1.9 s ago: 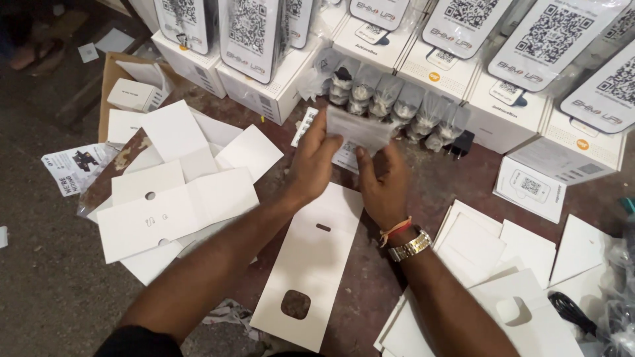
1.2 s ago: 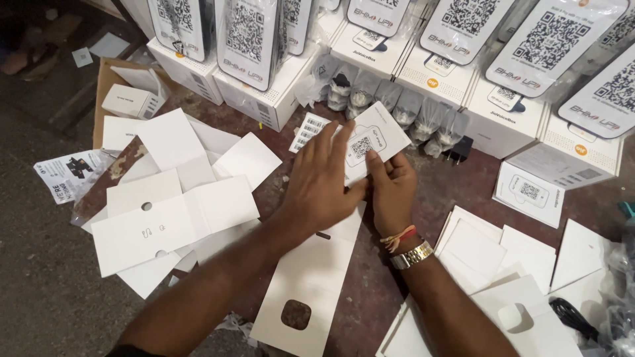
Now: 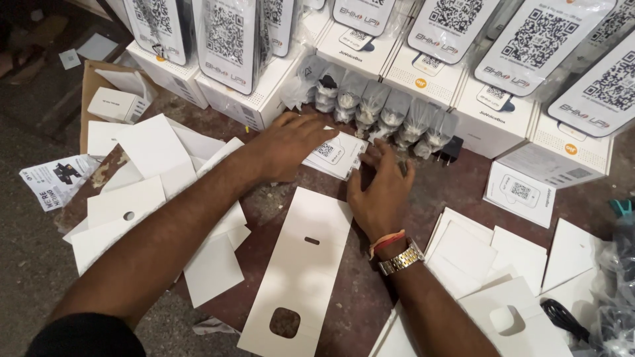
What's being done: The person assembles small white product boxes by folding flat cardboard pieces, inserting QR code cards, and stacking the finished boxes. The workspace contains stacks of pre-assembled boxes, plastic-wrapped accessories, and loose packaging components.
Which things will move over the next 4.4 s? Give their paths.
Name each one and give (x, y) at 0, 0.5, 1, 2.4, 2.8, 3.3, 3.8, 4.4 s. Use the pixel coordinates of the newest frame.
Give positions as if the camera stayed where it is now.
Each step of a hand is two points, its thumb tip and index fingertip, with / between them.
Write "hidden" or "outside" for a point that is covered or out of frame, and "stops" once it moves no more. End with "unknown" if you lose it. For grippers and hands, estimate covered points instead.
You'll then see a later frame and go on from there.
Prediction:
QR code instruction cards: (331, 153) (323, 150) (312, 140) stops
T-shaped white cardboard with round hole: (131, 226) (131, 226) (131, 226) (155, 218) (217, 220) (365, 226) (357, 219) (370, 185)
left hand: (293, 159)/(334, 127) (290, 153)/(313, 131) (276, 169)/(277, 162) (197, 240)/(184, 183) (166, 253)/(186, 201) (302, 201)/(296, 177) (329, 218)/(324, 194) (226, 193)/(211, 156)
right hand: (356, 171)/(376, 141) (349, 174)/(368, 143) (341, 179)/(362, 140) (260, 243)/(257, 211) (361, 240)/(352, 195) (413, 236)/(422, 203) (390, 238)/(437, 177) (444, 216)/(445, 184)

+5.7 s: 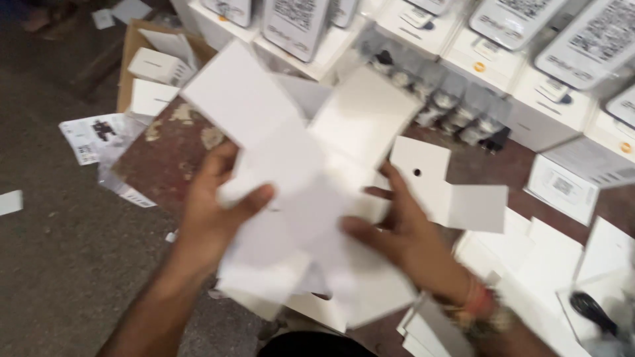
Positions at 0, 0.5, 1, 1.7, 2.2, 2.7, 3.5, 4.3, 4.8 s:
T-shaped white cardboard with round hole: (427, 188) (427, 188) (369, 162) (276, 133) (269, 133) stops
T-shaped white cardboard with round hole: (288, 188) (558, 246) (544, 234) (544, 234) (544, 234) (546, 230) (433, 220) (276, 139) (283, 134)
T-shaped white cardboard with round hole: (352, 144) (616, 231) (531, 237) stops
left hand: (276, 191)/(252, 148) (412, 214)/(421, 155) (350, 204)/(347, 133) (258, 162)/(268, 118) (390, 176)/(413, 152) (523, 214)/(523, 157) (432, 123)/(460, 118) (238, 83)/(231, 42) (223, 106)/(209, 83)
right hand: (351, 224)/(374, 163) (592, 284)/(603, 261) (552, 251)/(591, 218) (333, 182)/(327, 142) (463, 205)/(456, 171) (541, 248)/(589, 224) (505, 265)/(490, 233) (366, 181)/(385, 161) (335, 160)/(366, 122)

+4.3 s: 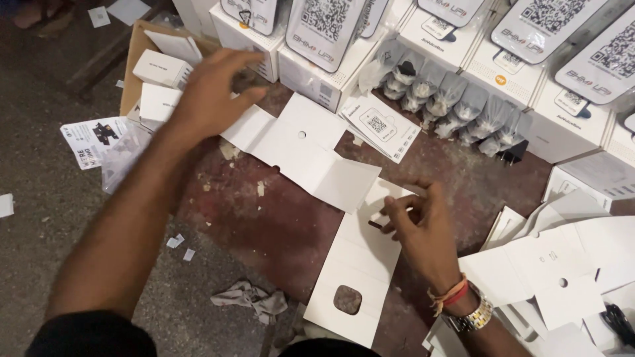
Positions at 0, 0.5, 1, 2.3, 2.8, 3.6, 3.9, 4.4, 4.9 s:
T-shaped white cardboard with round hole: (556, 263) (556, 263) (556, 263) (564, 278) (584, 275) (460, 198) (483, 173) (497, 160) (483, 164)
left hand: (261, 98)/(257, 58) (242, 119)/(228, 96) (244, 125)/(235, 90) (542, 301)/(547, 232) (498, 304)/(545, 274) (382, 192)/(378, 183) (416, 157)/(412, 127) (493, 182)/(490, 175) (487, 182)/(480, 173)
right hand: (387, 199)/(404, 180) (355, 177)/(385, 140) (362, 182)/(377, 151) (608, 292)/outside outside (497, 211)/(499, 204) (532, 199)/(534, 190) (554, 202)/(566, 183) (531, 201)/(523, 190)

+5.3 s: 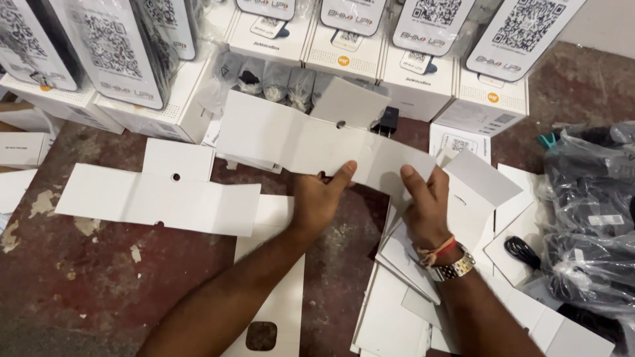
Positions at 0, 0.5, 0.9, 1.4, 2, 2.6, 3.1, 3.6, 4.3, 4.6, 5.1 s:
T-shaped white cardboard with round hole: (331, 149) (345, 149) (347, 154) (344, 150) (342, 173) (345, 174) (320, 148) (323, 133) (316, 127) (315, 124) (322, 138)
left hand: (352, 165)/(348, 161) (362, 171)/(360, 165) (363, 171)/(361, 163) (362, 172)/(359, 165) (340, 154)/(343, 145) (334, 148)/(344, 147) (297, 130)/(301, 116) (352, 166)/(353, 157) (347, 162)/(343, 150) (360, 172)/(355, 158) (361, 170)/(357, 161)
right hand: (403, 162)/(394, 155) (396, 168)/(391, 163) (395, 169)/(392, 170) (389, 164)/(384, 167) (392, 165)/(382, 168) (381, 171)/(377, 166) (377, 190)/(368, 153) (380, 177)/(373, 152) (377, 172)/(371, 166) (377, 171)/(371, 165) (381, 171)/(381, 187)

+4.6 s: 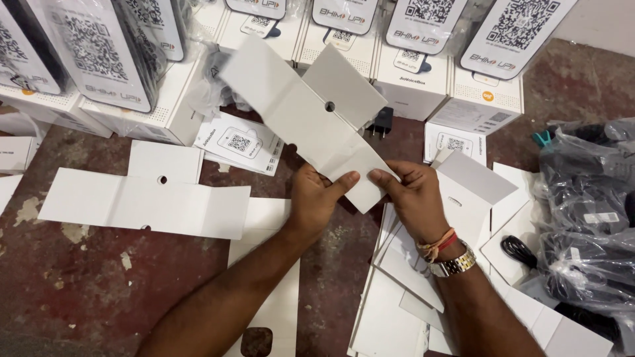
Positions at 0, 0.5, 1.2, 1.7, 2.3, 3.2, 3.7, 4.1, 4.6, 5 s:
T-shaped white cardboard with round hole: (311, 127) (318, 141) (288, 130) (133, 200) (154, 196) (156, 201) (164, 199) stops
long creased cardboard insert with cutouts: (449, 223) (449, 223) (449, 223) (449, 223) (449, 223) (449, 223) (449, 223) (438, 221) (445, 205) (413, 207)
left hand: (356, 175)/(351, 161) (357, 173)/(353, 164) (181, 172)/(194, 150) (22, 209)/(0, 194) (83, 209)/(17, 173) (108, 231)/(134, 216) (228, 270)/(235, 248) (418, 236)/(413, 192) (447, 238)/(444, 210) (59, 178)/outside
right hand: (374, 174)/(367, 168) (377, 173)/(378, 190) (383, 176)/(380, 160) (194, 206)/(203, 160) (204, 211)/(241, 136) (163, 240)/(149, 155) (296, 249)/(306, 200) (464, 232)/(526, 198) (476, 225)/(484, 187) (421, 211)/(416, 184)

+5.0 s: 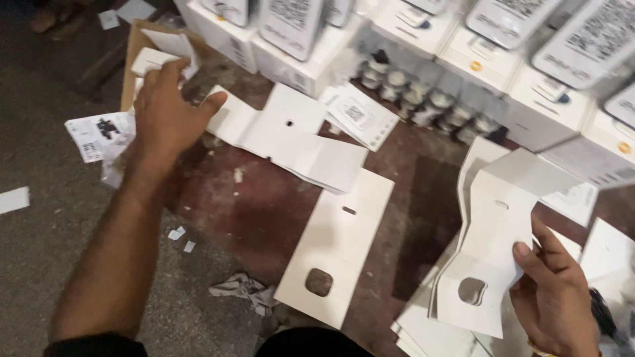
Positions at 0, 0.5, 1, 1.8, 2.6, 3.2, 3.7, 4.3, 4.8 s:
T-shaped white cardboard with round hole: (281, 141) (287, 145) (221, 103) (235, 109) stops
long creased cardboard insert with cutouts: (493, 243) (448, 219) (444, 223) (404, 237) (434, 242) (482, 250) (506, 239) (409, 226) (453, 240)
long creased cardboard insert with cutouts: (466, 198) (419, 192) (412, 204) (368, 204) (388, 208) (397, 226) (389, 189) (375, 190) hidden
small folded printed leaflet: hidden hidden hidden hidden hidden (417, 213) (408, 223) stops
left hand: (223, 94)/(186, 56) (220, 117)/(206, 117) (161, 58)/(150, 50) (375, 243)/(368, 201) (398, 223)/(377, 167) (394, 211)/(387, 186) (388, 176)/(376, 133) (393, 203)/(401, 189) (346, 236)/(317, 177)
right hand: (520, 246)/(520, 219) (473, 220)/(480, 199) (467, 223)/(476, 199) (427, 235)/(433, 210) (446, 250)/(467, 212) (513, 257)/(526, 232) (541, 262)/(548, 234) (430, 237)/(479, 201) (473, 256)/(481, 228)

